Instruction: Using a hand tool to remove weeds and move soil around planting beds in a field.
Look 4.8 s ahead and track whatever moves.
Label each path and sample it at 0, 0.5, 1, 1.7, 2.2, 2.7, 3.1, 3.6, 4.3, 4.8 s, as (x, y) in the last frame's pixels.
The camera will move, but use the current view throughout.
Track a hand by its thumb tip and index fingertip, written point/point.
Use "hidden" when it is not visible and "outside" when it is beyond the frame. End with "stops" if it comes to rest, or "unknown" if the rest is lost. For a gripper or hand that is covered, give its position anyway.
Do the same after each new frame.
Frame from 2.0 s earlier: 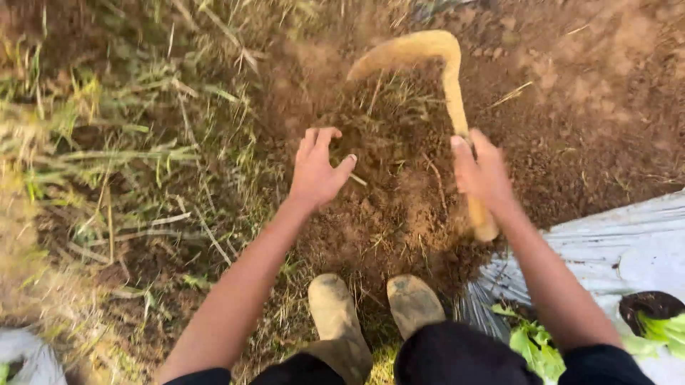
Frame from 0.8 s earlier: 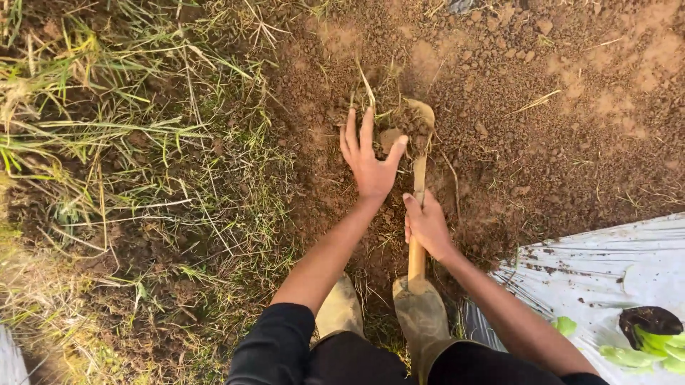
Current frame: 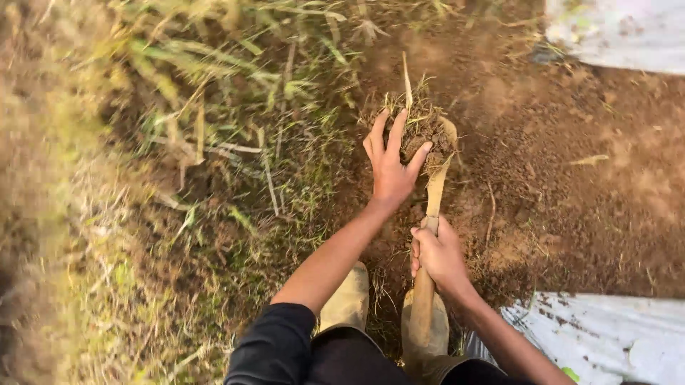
sickle with wooden handle: (433, 198) (255, 130) (507, 153) (507, 129) (548, 165) (521, 170) (515, 166) (506, 168) (502, 176) (496, 196)
clump of soil and weeds with a pale stalk: (409, 130) (170, 111) hidden hidden hidden hidden hidden hidden hidden hidden
left hand: (430, 143)/(405, 109) (200, 135)/(143, 120) (402, 154)/(388, 114) (446, 245)/(460, 215) (442, 221)/(438, 192) (402, 175)/(402, 163) (400, 172)/(400, 157) (399, 174)/(397, 153) (412, 177)/(392, 135) (468, 177)/(462, 126)
right hand: (417, 229)/(417, 230) (278, 172)/(280, 176) (476, 186)/(476, 189) (494, 156)/(486, 164) (533, 197)/(518, 202) (507, 193)/(493, 201) (501, 188)/(490, 196) (493, 187)/(484, 194) (487, 198)/(480, 205) (489, 219)/(480, 222)

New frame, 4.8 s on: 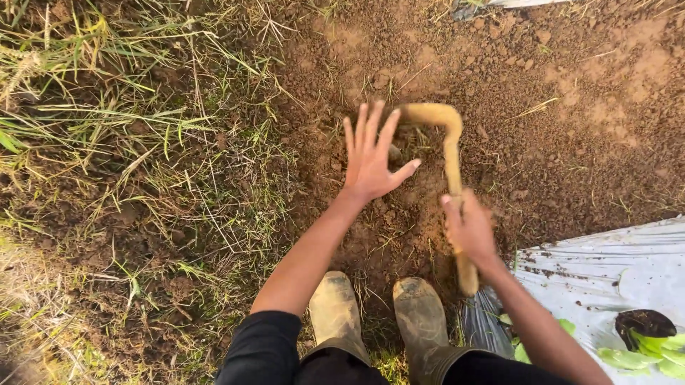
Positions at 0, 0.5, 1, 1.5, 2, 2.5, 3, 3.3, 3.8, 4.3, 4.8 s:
sickle with wooden handle: (453, 173) (500, 156) (500, 163) (500, 174) (498, 175) (499, 177) (493, 181) (493, 177) (414, 180) (522, 172) (520, 172)
small clump of soil and grass roots: (383, 148) (386, 135) (366, 159) (360, 159) (349, 170) (242, 200) outside hidden hidden hidden hidden
left hand: (420, 160)/(399, 110) (415, 149)/(412, 132) (406, 182)/(395, 145) (392, 171)/(387, 133) (383, 177)/(379, 143) (318, 152)/(301, 135) (70, 138)/(10, 92) (89, 144)/outside (343, 173)/(318, 139) (386, 202)/(385, 170) (380, 196)/(378, 165)
right hand: (451, 198)/(443, 204) (480, 184)/(472, 188) (483, 188)/(475, 197) (480, 197)/(480, 214) (479, 195)/(475, 210) (481, 196)/(478, 211) (474, 197)/(470, 213) (476, 197)/(473, 212) (406, 200)/(404, 209) (493, 191)/(484, 192) (489, 197)/(480, 196)

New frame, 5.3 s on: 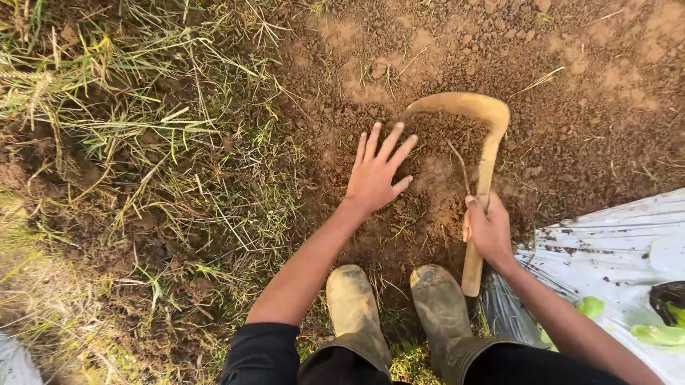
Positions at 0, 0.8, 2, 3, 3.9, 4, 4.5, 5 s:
sickle with wooden handle: (486, 168) (494, 175) outside (492, 2) outside (456, 3) (439, 49) (438, 47)
left hand: (410, 177)/(416, 135) (365, 148)/(355, 156) (107, 76)/(89, 70) outside outside outside outside outside
right hand: (473, 198)/(466, 203) (478, 201)/(470, 208) (500, 3)/(498, 6) (484, 38)/(481, 48) outside (429, 42)/(425, 46) (411, 78)/(405, 84) (412, 74)/(407, 80)

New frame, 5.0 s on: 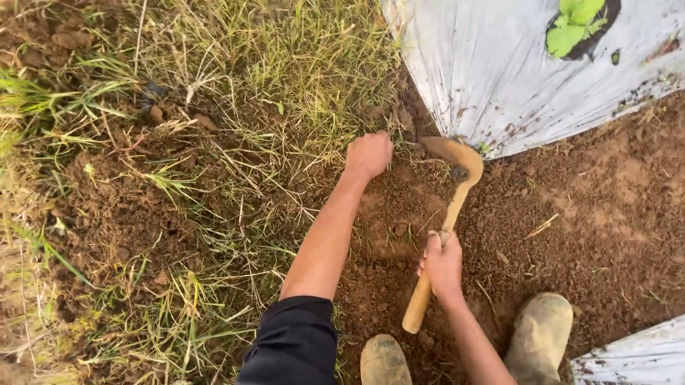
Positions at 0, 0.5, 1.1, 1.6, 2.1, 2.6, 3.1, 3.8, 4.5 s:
sickle with wooden handle: (452, 214) (548, 206) (451, 242) (444, 179) (469, 220) (453, 204) (437, 229) (513, 182) (516, 162)
left hand: (387, 146)/(384, 149) (382, 144)/(382, 152) (385, 139)/(382, 144) (387, 148)/(381, 154) (384, 160)/(381, 158) (375, 144)/(375, 152) (371, 141)/(372, 151) (385, 151)/(380, 156) (385, 154)/(380, 162)
right hand: (432, 236)/(428, 240) (499, 228)/(498, 223) (433, 265)/(432, 273) (429, 206)/(423, 209) (453, 250)/(448, 256) (434, 228)/(428, 229) (416, 256)/(410, 260) (477, 215)/(469, 209) (463, 194)/(459, 187)

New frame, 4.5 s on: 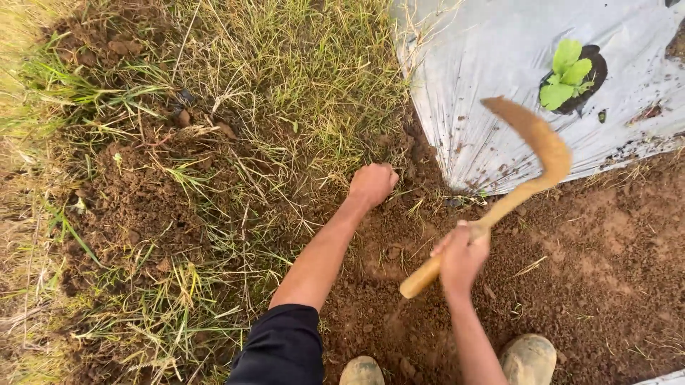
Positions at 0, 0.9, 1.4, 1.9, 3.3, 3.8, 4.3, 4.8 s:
sickle with wooden handle: (512, 200) (439, 237) (479, 232) (464, 232) (459, 242) (437, 218) (421, 216) (425, 232)
left hand: (391, 180)/(385, 188) (371, 191)/(368, 191) (424, 184)/(402, 147) (394, 177)/(393, 154) (378, 187)/(383, 180) (368, 189)/(359, 164) (364, 191)/(361, 181) (358, 190)/(359, 180)
right hand: (460, 224)/(456, 218) (419, 261)/(413, 262) (450, 256)/(446, 258) (438, 255)/(440, 263) (437, 268)/(438, 273) (422, 238)/(417, 242) (407, 234)/(401, 242) (411, 253)/(406, 260)

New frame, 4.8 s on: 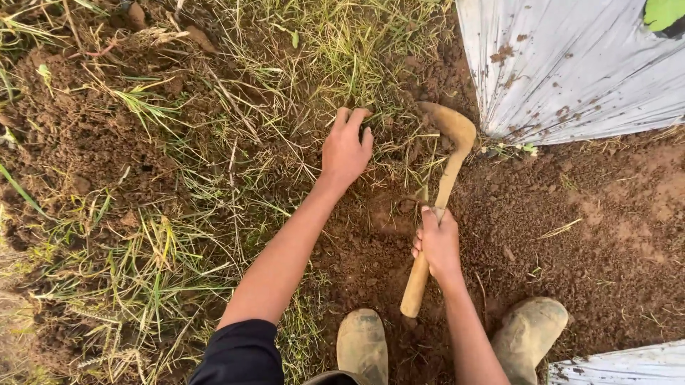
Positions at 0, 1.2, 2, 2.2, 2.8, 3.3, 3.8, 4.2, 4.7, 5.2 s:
sickle with wooden handle: (445, 187) (438, 165) (435, 145) (444, 171) (443, 166) (450, 201) (485, 216) (483, 216) (461, 191) (448, 190)
tuft of green grass with soil: (387, 134) (387, 134) (387, 134) (387, 134) (387, 134) (387, 133) (386, 150) (365, 167) (159, 179) outside
left hand: (369, 131)/(372, 118) (356, 122)/(354, 102) (353, 124)/(354, 111) (364, 123)/(361, 94) (383, 136)/(380, 122) (400, 132)/(393, 99) (418, 171)/(422, 125) (371, 182)/(385, 181) (239, 147)/(219, 113) (113, 164)/(28, 132)
right hand: (426, 209)/(419, 217) (423, 189)/(421, 196) (423, 176)/(417, 180) (428, 201)/(425, 207) (427, 195)/(422, 200) (425, 231)/(420, 234) (452, 243)/(455, 245) (450, 242)/(453, 244) (426, 219)/(432, 219) (414, 212)/(419, 215)

